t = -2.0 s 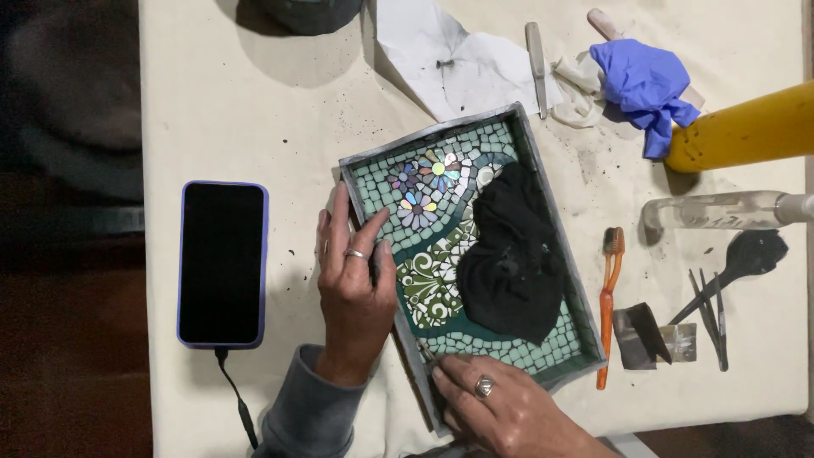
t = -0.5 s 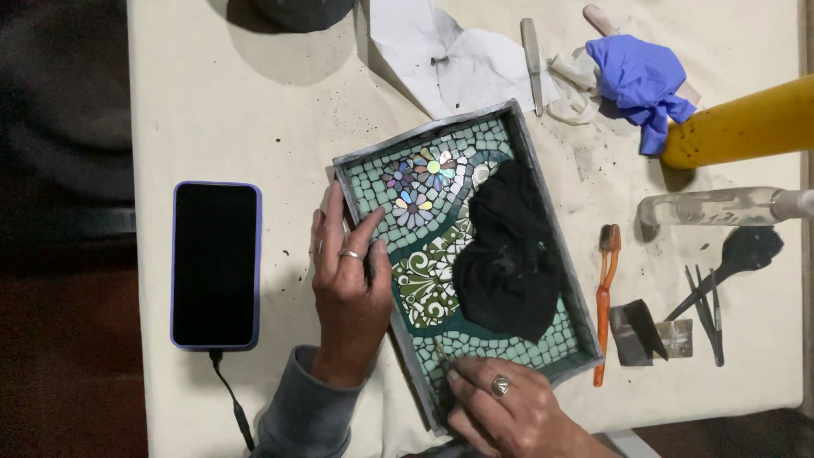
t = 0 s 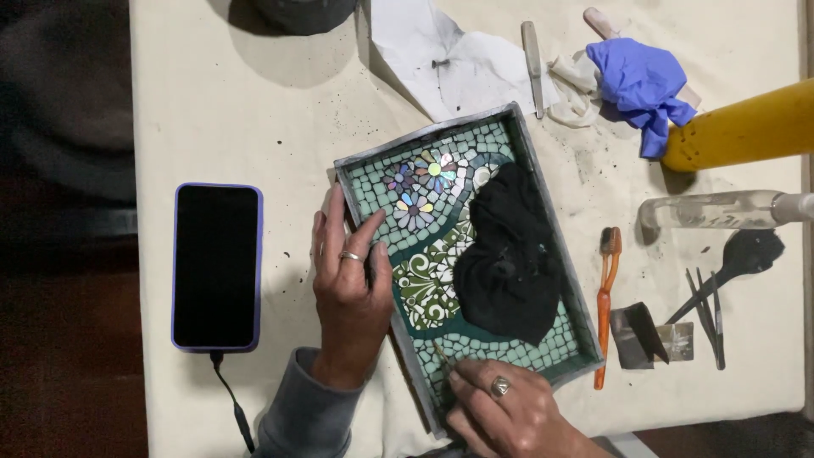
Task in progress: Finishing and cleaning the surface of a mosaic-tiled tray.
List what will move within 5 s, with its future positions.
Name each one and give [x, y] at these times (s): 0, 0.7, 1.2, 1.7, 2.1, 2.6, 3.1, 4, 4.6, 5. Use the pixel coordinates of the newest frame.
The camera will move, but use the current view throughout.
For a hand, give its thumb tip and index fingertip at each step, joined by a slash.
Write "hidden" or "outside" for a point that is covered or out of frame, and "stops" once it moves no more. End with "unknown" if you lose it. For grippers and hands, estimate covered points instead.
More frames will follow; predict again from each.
thin wooden stick: [444, 358] [445, 357] [443, 360] [445, 360] [454, 356] [455, 359] [459, 359] [460, 361] [506, 423] [506, 423]
right hand: [447, 404]/[454, 382] [446, 405]/[456, 387] [447, 409]/[453, 385] [447, 408]/[453, 388] [457, 397]/[463, 382] [460, 403]/[465, 385] [464, 397]/[465, 380] [471, 399]/[470, 384] [469, 393]/[468, 381] [463, 399]/[464, 382]

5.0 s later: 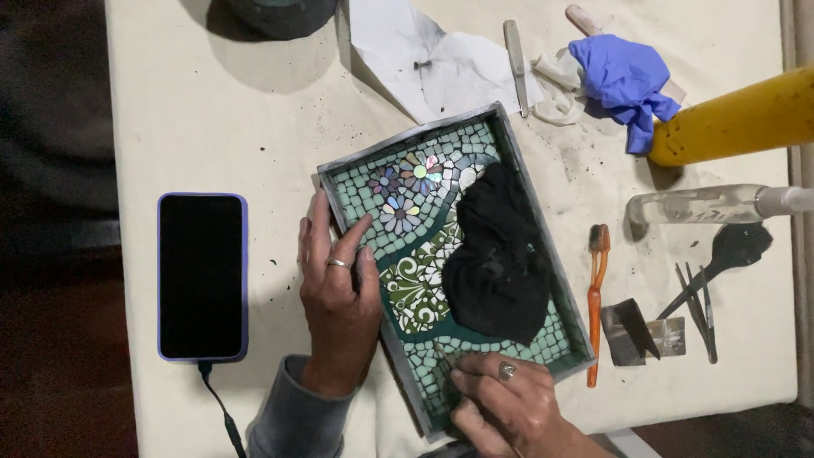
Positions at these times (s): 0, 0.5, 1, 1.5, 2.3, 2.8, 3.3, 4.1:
thin wooden stick: [499, 426] [502, 426] [525, 436] [591, 377] [567, 380] stops
right hand: [456, 403]/[456, 385] [467, 400]/[464, 388] [481, 399]/[474, 388] [492, 381]/[505, 381] [468, 380]/[487, 388] stops

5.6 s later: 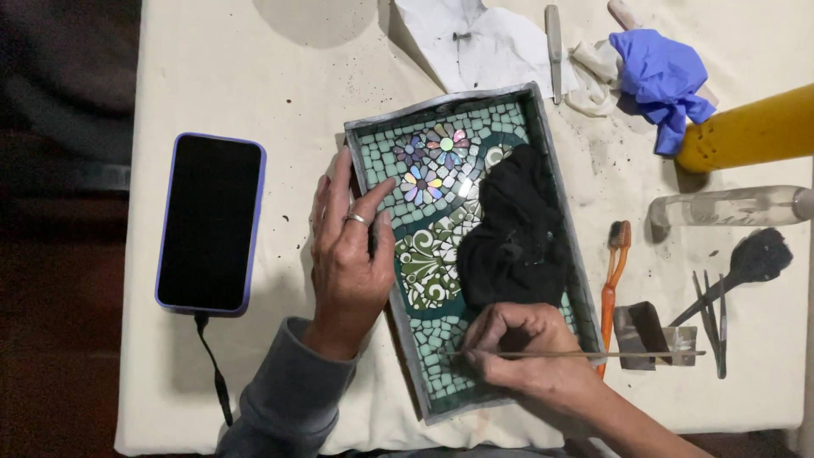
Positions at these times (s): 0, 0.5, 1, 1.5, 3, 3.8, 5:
thin wooden stick: [575, 355] [560, 352] [547, 362] [545, 365] [542, 350] [544, 361] [542, 352]
right hand: [473, 361]/[490, 368] [459, 364]/[476, 371] [457, 381]/[465, 384] [452, 383]/[466, 384] [452, 377]/[466, 378] [461, 389]/[470, 389] [458, 380]/[473, 380]

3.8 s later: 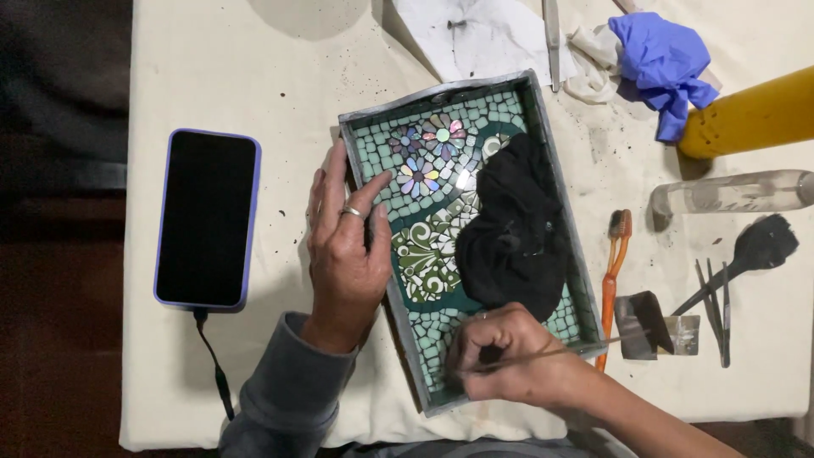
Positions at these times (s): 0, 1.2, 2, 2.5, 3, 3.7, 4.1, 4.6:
thin wooden stick: [544, 355] [542, 346] [542, 345] [540, 350] [540, 349] [534, 347] [543, 336] [556, 342]
right hand: [461, 384]/[470, 384] [458, 376]/[473, 376] [456, 376]/[471, 378] [465, 381]/[466, 380] [463, 395]/[468, 390] [467, 391]/[478, 385] [467, 386]/[479, 381] [482, 390]/[485, 387]

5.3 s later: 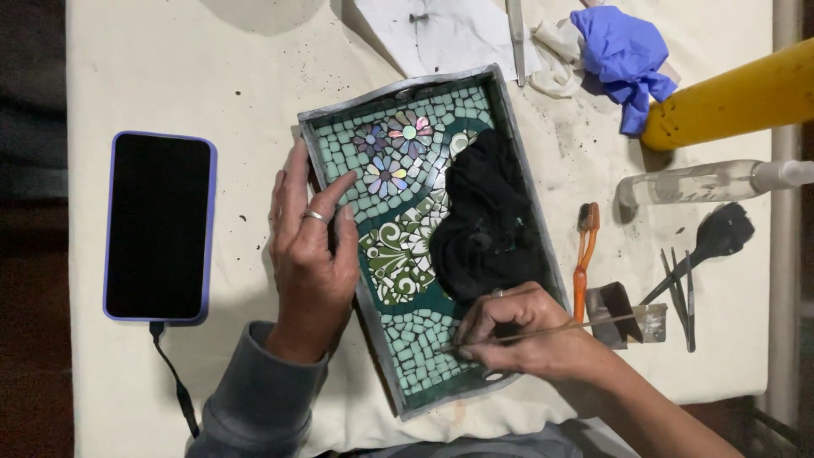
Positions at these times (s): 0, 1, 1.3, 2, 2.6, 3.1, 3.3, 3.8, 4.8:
right hand: [465, 358]/[480, 358] [461, 352]/[476, 354] [463, 344]/[479, 348] [450, 345]/[467, 348] [449, 354]/[465, 356] [450, 345]/[470, 352] stops

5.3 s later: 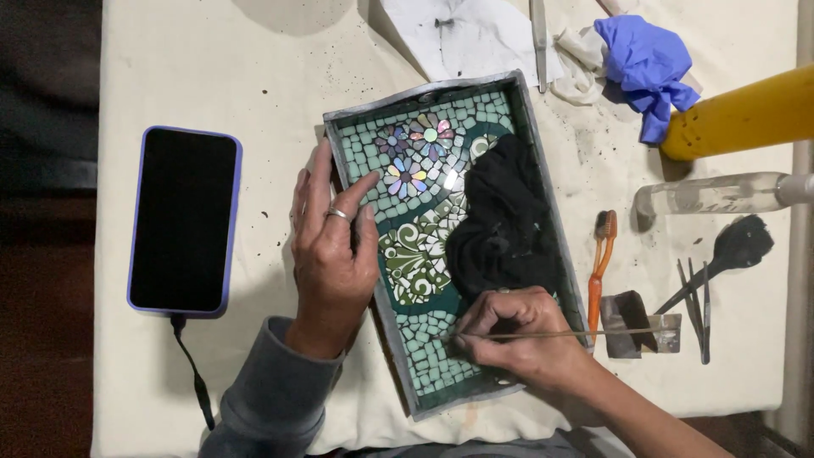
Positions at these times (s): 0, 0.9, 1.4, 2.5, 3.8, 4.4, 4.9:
thin wooden stick: [560, 333] [574, 332] [573, 332] [576, 334] [569, 329] [590, 341] [552, 351]
right hand: [460, 345]/[480, 353] [476, 332]/[491, 341] [472, 331]/[491, 342] [479, 332]/[500, 341] [473, 328]/[487, 337] [486, 334]/[507, 341] [514, 320]/[493, 299]

